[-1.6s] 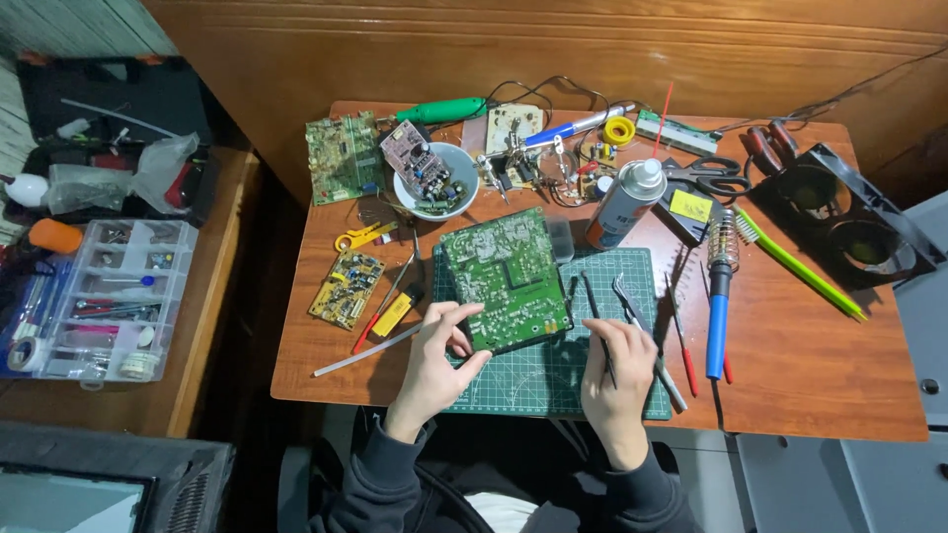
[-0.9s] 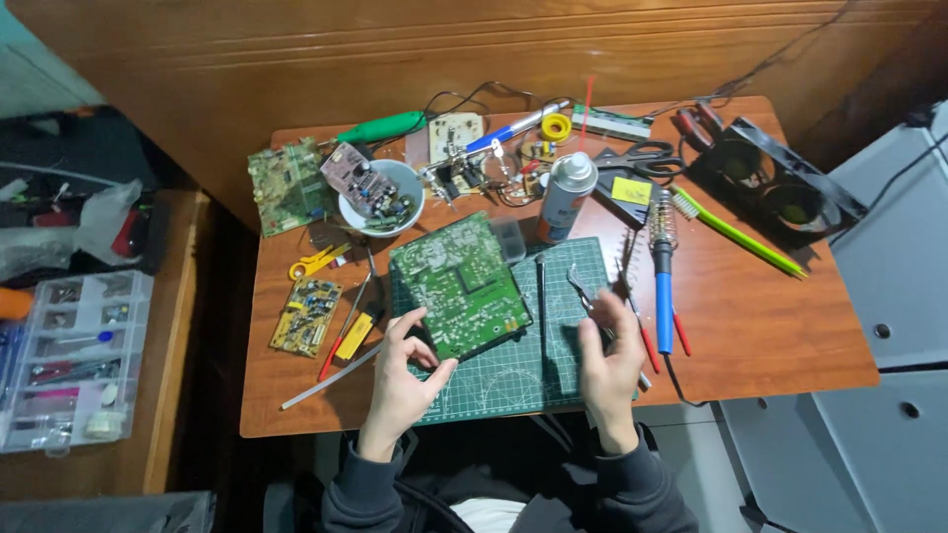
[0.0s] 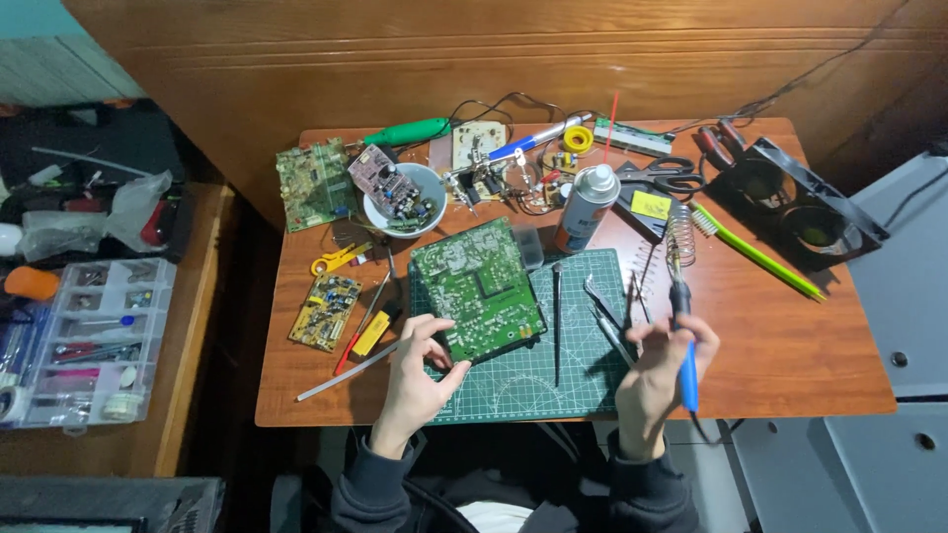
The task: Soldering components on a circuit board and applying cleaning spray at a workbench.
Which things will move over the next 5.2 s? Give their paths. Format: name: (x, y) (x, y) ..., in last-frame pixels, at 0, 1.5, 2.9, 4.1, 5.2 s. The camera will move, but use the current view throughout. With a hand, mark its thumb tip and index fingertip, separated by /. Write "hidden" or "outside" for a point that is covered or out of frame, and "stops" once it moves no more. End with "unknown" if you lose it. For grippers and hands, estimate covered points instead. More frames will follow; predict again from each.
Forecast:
blue-handled soldering iron: (683, 323) (594, 375) (586, 392) stops
left hand: (464, 363)/(452, 324) (464, 362)/(459, 334) (461, 359)/(468, 347) stops
right hand: (686, 335)/(678, 322) (584, 362)/(582, 352) (563, 371)/(571, 368) stops

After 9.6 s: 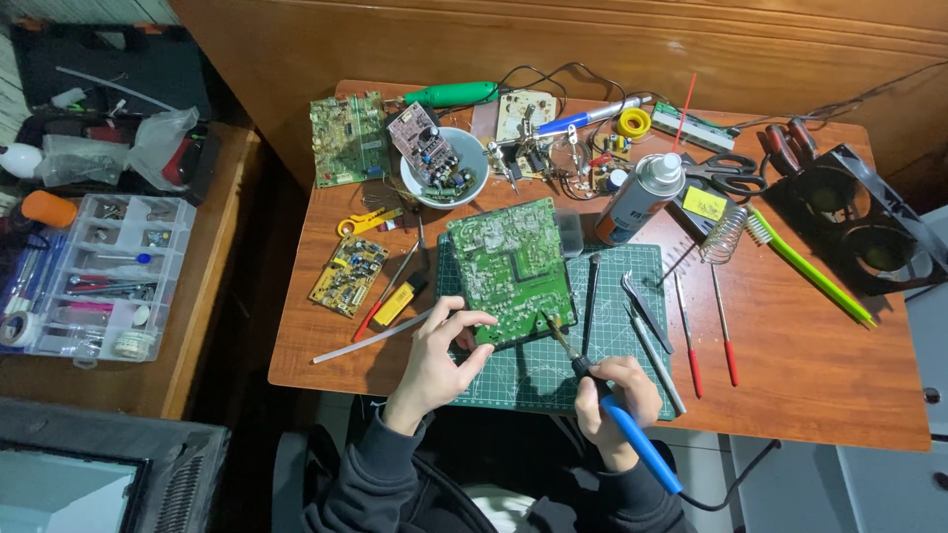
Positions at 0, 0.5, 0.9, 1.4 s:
right hand: (587, 376)/(594, 373) (605, 373)/(608, 373) stops

